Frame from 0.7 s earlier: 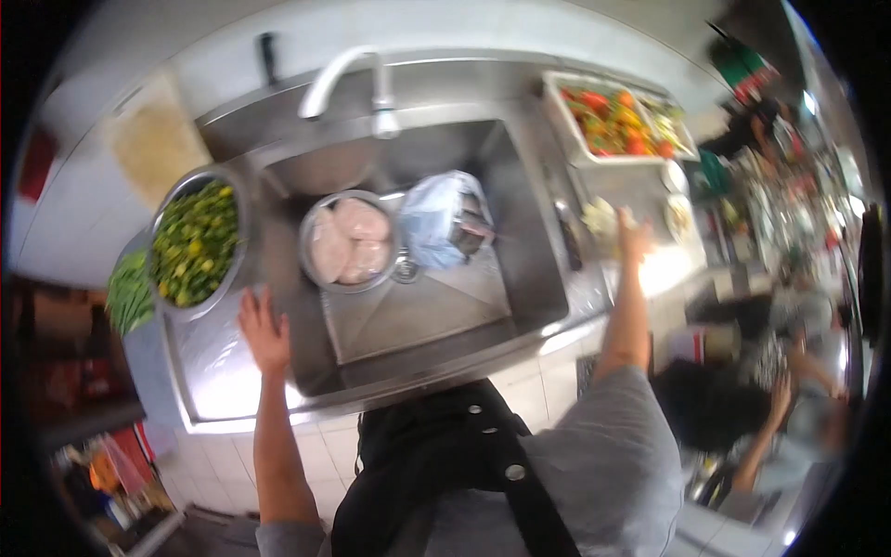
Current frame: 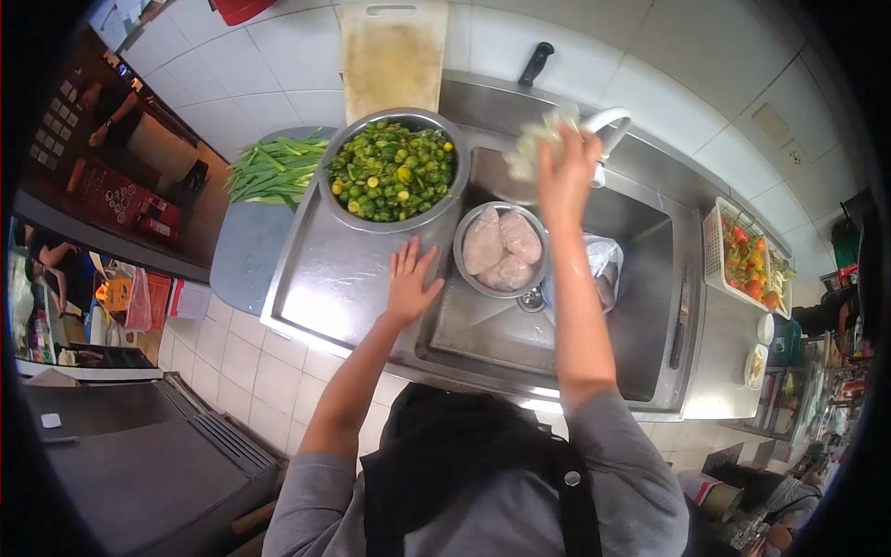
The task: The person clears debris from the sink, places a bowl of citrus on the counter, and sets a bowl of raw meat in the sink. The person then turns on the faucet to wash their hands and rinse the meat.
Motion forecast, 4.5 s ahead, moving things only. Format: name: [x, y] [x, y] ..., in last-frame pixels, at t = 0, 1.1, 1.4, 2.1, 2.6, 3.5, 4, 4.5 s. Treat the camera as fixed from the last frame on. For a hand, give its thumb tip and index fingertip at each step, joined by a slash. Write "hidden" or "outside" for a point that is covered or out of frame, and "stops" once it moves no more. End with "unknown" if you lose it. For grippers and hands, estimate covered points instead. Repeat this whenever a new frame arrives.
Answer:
bunch of pale chopped onion: [542, 141] [425, 136] stops
left hand: [437, 280]/[432, 248] [367, 257]/[378, 259] [411, 274]/[421, 279] [552, 164]/[557, 166] [548, 160]/[558, 162] [559, 167]/[558, 170] [423, 287]/[431, 279] [318, 243]/[329, 236]
right hand: [549, 148]/[565, 130] [556, 222]/[558, 221] [600, 166]/[587, 178] [574, 172]/[580, 183] [544, 157]/[546, 163] [590, 170]/[587, 184] [450, 211]/[440, 218] [416, 229]/[421, 222]

